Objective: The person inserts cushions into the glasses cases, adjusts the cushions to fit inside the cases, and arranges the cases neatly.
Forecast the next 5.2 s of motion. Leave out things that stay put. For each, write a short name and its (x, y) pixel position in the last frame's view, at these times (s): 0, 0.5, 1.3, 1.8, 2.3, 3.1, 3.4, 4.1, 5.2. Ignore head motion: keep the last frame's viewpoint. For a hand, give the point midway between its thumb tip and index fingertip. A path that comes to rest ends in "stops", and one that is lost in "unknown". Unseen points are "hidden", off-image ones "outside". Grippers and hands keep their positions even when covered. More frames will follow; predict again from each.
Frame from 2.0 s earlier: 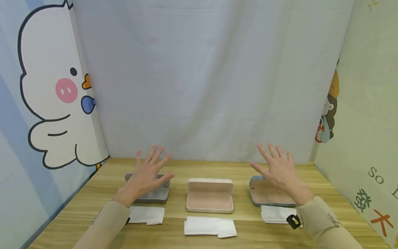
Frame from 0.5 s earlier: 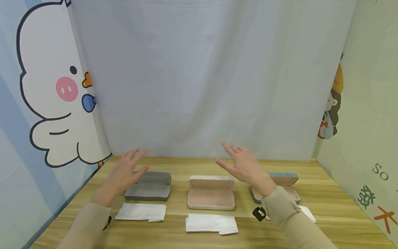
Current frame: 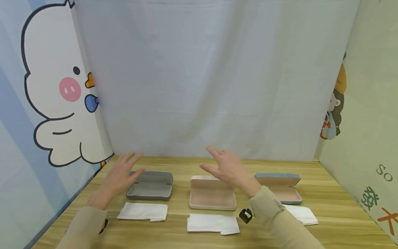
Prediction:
folded white cloth cushion: (143, 212) (143, 212) (143, 212) (143, 212) (143, 212) (143, 211) (143, 212) (142, 201) (148, 187)
left hand: (145, 159) (139, 161) (123, 177) (123, 200) (127, 202) (129, 206) (128, 205) (128, 194) (134, 183)
right hand: (201, 154) (185, 163) (168, 187) (167, 202) (164, 206) (164, 211) (164, 211) (162, 197) (164, 185)

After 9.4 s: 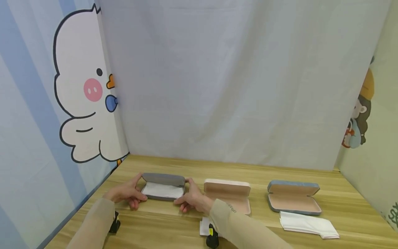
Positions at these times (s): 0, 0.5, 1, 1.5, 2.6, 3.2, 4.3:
left hand: (145, 181) (145, 180) (148, 184) (149, 185) (149, 184) (148, 184) (179, 183)
right hand: (177, 187) (177, 187) (177, 188) (177, 188) (176, 189) (179, 185) (190, 187)

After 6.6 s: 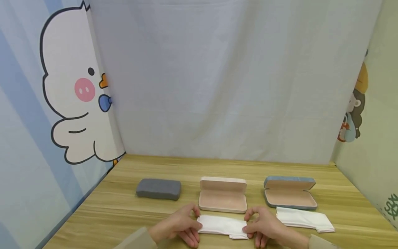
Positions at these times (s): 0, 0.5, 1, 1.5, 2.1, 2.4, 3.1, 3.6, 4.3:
folded white cloth cushion: (223, 226) (223, 225) (223, 222) (223, 206) (223, 198) (222, 199) stops
left hand: (200, 216) (199, 222) (199, 218) (200, 203) (201, 195) (200, 195) (199, 200) (198, 191) (201, 192)
right hand: (238, 219) (238, 223) (237, 218) (238, 203) (236, 195) (235, 195) (238, 195) (241, 192) (239, 191)

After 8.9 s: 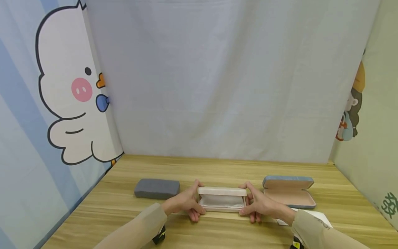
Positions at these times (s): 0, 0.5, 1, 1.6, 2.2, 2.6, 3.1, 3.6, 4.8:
folded white cloth cushion: (315, 216) (315, 216) (315, 216) (315, 216) (311, 217) (309, 217) (310, 218) (306, 207) (294, 194)
left hand: (202, 196) (202, 196) (203, 192) (258, 205) (273, 213) (278, 216) (278, 218) (272, 206) (265, 195)
right hand: (234, 195) (234, 195) (238, 193) (278, 188) (311, 204) (314, 212) (313, 215) (312, 203) (298, 192)

